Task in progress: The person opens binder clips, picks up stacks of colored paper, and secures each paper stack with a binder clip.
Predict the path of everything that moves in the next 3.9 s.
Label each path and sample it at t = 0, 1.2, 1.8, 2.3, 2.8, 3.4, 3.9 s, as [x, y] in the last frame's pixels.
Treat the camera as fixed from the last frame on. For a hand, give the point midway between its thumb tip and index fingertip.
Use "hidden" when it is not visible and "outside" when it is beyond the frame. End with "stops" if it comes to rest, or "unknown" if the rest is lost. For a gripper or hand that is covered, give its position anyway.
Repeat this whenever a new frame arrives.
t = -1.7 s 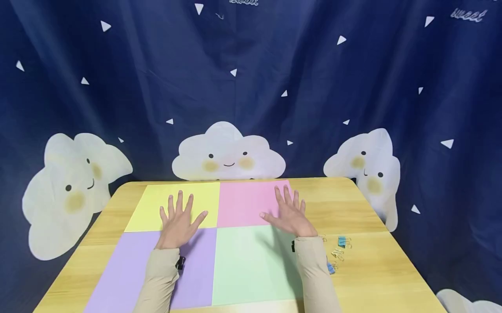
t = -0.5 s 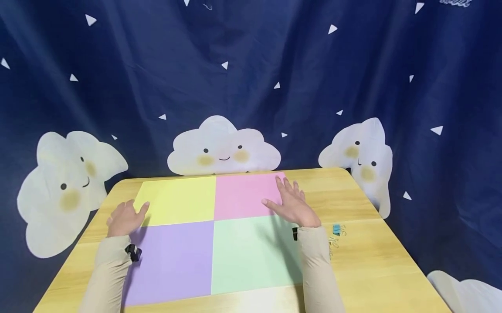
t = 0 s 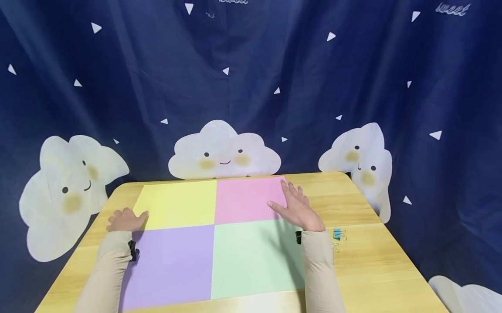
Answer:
right hand: [275, 191] [327, 200] [349, 228] [342, 249] [337, 250] [337, 252] [340, 244]

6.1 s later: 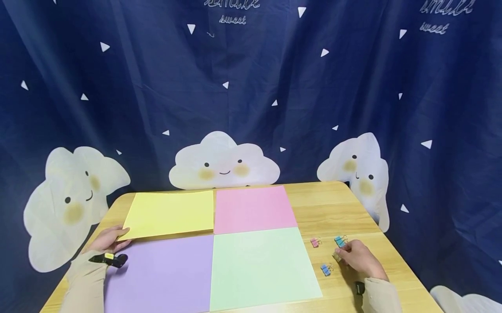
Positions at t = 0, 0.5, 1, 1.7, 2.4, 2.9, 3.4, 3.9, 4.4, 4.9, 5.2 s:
yellow paper stack: [169, 213] [170, 213] [168, 212] [174, 209] [183, 209] [189, 206] [193, 204] [192, 202] [193, 200] stops
yellow binder clip: [336, 256] [337, 259] [337, 256] [337, 252] [334, 251] [333, 250] [330, 248] [329, 235] [315, 215] [304, 203] [299, 203]
left hand: [126, 228] [129, 227] [124, 228] [129, 226] [135, 225] [142, 224] [145, 222] [143, 219] [143, 216] [145, 215] [147, 214]
right hand: [337, 254] [338, 257] [341, 255] [338, 250] [336, 251] [335, 250] [333, 248] [331, 235] [318, 214] [307, 202] [301, 203]

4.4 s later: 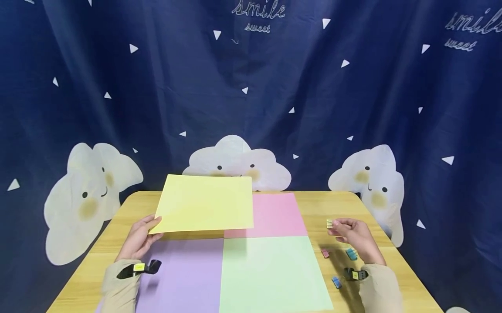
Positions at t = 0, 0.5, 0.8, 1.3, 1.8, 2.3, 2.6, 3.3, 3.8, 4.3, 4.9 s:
yellow paper stack: [206, 202] [208, 201] [210, 202] [214, 202] [217, 203] [219, 202] [221, 203] [225, 205] [229, 208] [230, 209] [233, 210]
yellow binder clip: [329, 223] [318, 211] [313, 211] [310, 211] [306, 211] [305, 212] [304, 211] [299, 212] stops
left hand: [157, 216] [160, 214] [161, 214] [166, 214] [169, 213] [171, 214] [173, 214] [177, 215] [181, 216] [183, 216] [186, 217]
right hand: [332, 223] [321, 210] [315, 210] [312, 210] [309, 211] [308, 211] [306, 211] [301, 211] stops

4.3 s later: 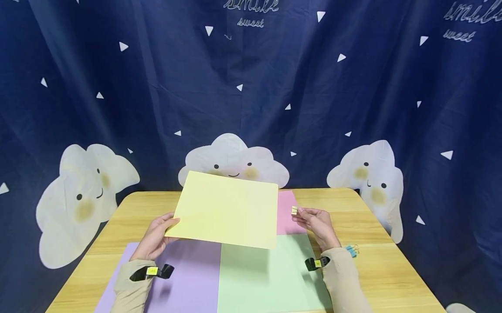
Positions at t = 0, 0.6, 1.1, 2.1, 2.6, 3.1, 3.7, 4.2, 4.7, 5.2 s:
yellow paper stack: [227, 209] [229, 210] [231, 210] [233, 212] [233, 212] [234, 212] [234, 213] [236, 212] stops
yellow binder clip: [294, 210] [293, 211] [292, 211] [287, 212] stops
left hand: [179, 217] [181, 218] [182, 218] [185, 218] [185, 218] [185, 219] [187, 218] [188, 218] stops
right hand: [297, 210] [295, 211] [294, 211] [288, 214] stops

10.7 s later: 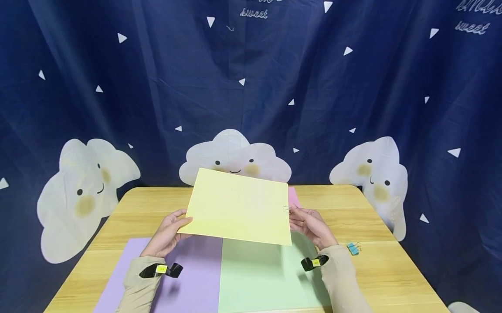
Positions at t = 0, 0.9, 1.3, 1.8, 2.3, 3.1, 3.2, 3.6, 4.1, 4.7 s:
right hand: [288, 210] [287, 208] [287, 209] [283, 211] [281, 213] [274, 214] stops

